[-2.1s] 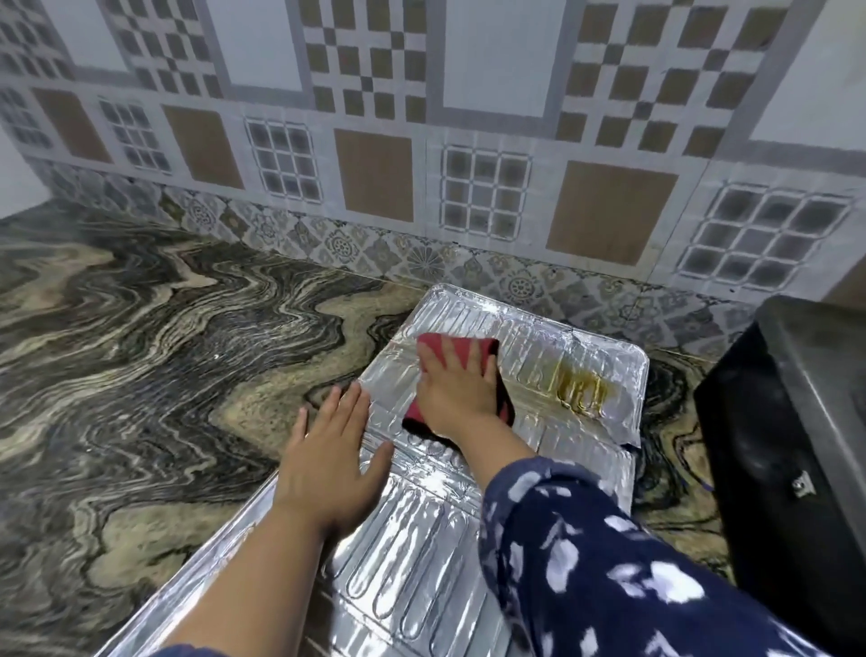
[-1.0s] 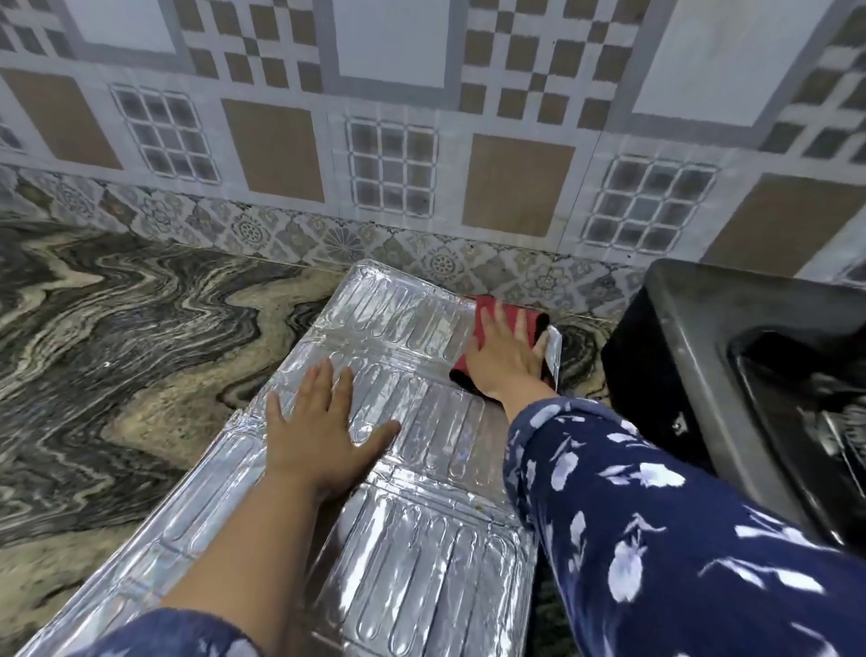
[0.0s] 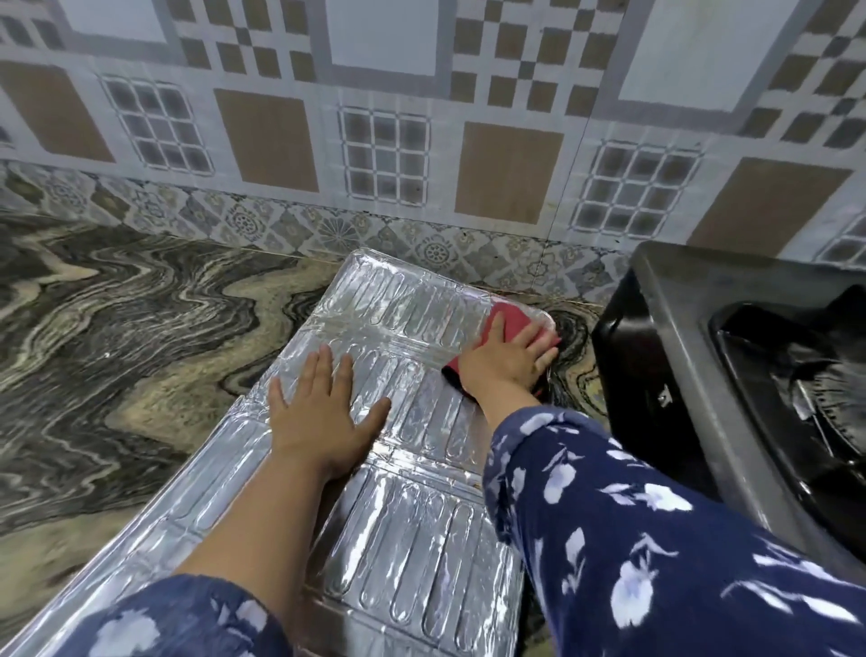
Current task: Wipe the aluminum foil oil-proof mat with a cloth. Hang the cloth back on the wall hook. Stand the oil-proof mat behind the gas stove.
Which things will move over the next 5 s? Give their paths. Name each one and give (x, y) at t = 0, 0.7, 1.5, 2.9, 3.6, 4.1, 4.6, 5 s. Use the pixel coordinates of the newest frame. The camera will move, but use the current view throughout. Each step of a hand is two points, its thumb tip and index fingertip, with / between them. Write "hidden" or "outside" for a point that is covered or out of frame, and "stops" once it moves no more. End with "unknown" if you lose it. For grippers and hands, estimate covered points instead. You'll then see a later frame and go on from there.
red cloth with black trim: (501, 345) (424, 323) (429, 407) outside outside outside stops
folding aluminum foil mat: (325, 542) (337, 533) (288, 558) (288, 558) (288, 558) (288, 558) (288, 558) outside
left hand: (384, 395)/(344, 346) (367, 386)/(344, 345) (423, 432)/(397, 428) outside outside (410, 239)/(445, 217) outside outside
right hand: (478, 339)/(500, 313) (396, 306)/(398, 282) (405, 377)/(399, 337) outside outside (567, 268)/(537, 200) outside outside

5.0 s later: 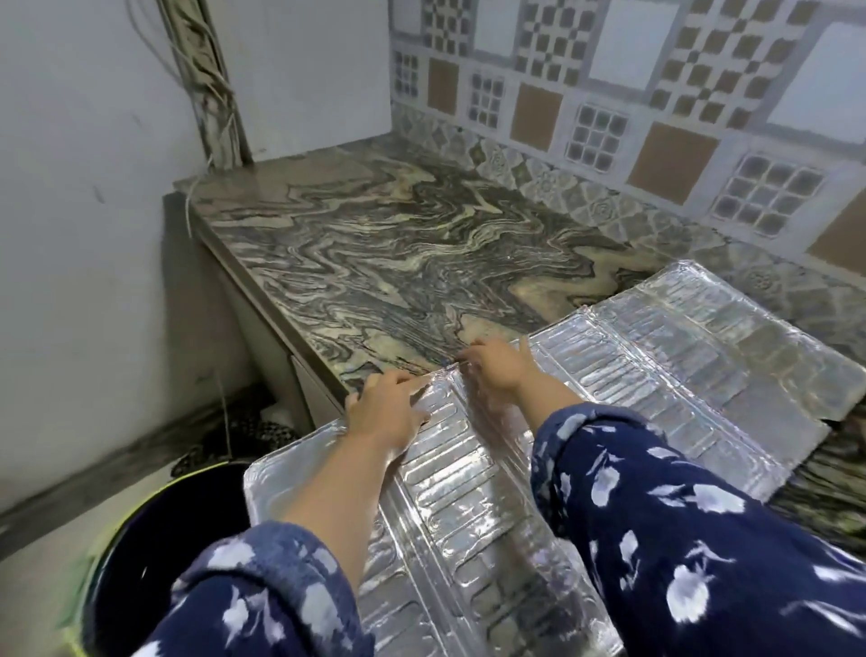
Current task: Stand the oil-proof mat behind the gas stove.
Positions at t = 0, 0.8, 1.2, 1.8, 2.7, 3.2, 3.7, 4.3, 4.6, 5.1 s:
folding aluminum foil mat: (541, 474) (485, 421) (398, 422) (411, 283) (533, 156) outside outside outside outside outside
left hand: (432, 403)/(427, 370) (351, 266)/(361, 269) (201, 265)/(224, 272) (128, 73)/(148, 112) outside outside outside outside outside outside
right hand: (474, 365)/(457, 361) (445, 266)/(435, 265) (452, 264)/(446, 256) (474, 108)/(451, 113) outside outside unknown

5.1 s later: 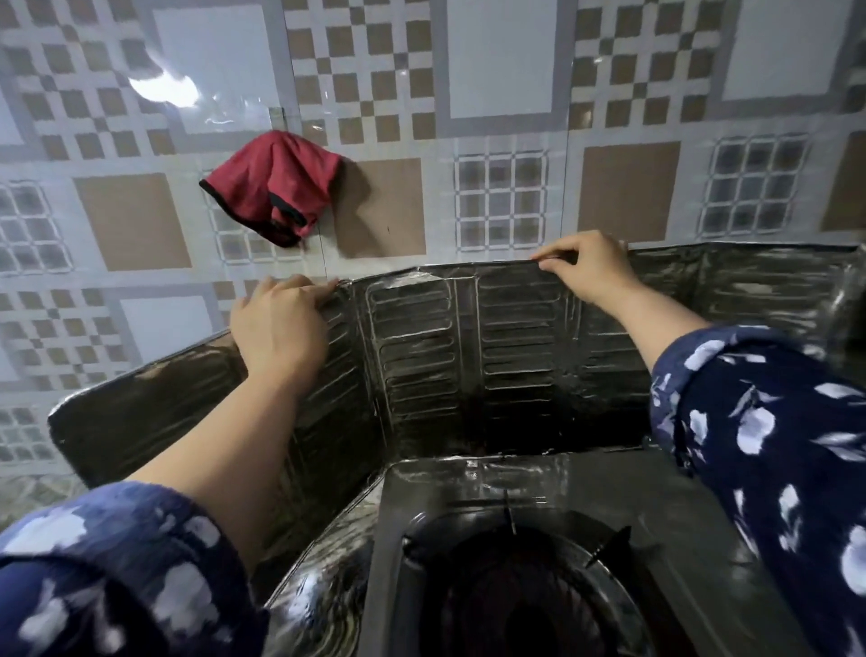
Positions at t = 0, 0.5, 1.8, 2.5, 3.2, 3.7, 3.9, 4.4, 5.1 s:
folding aluminum foil mat: (507, 373) (510, 405) (497, 403) (480, 410) (456, 409) (452, 411) (458, 407) (481, 406) (478, 416)
left hand: (299, 306)/(327, 277) (308, 355)/(334, 328) (353, 351)/(362, 319) (352, 374)/(362, 338) (339, 361)/(338, 335) (326, 383)/(315, 349) (309, 392)/(333, 356) (354, 369)/(357, 337) (350, 366)/(349, 332)
right hand: (539, 258)/(528, 250) (535, 314)/(526, 312) (500, 306)/(474, 312) (480, 326)/(447, 323) (455, 326)/(420, 322) (462, 327)/(422, 318) (475, 328)/(433, 318) (488, 329)/(454, 316) (449, 343)/(431, 333)

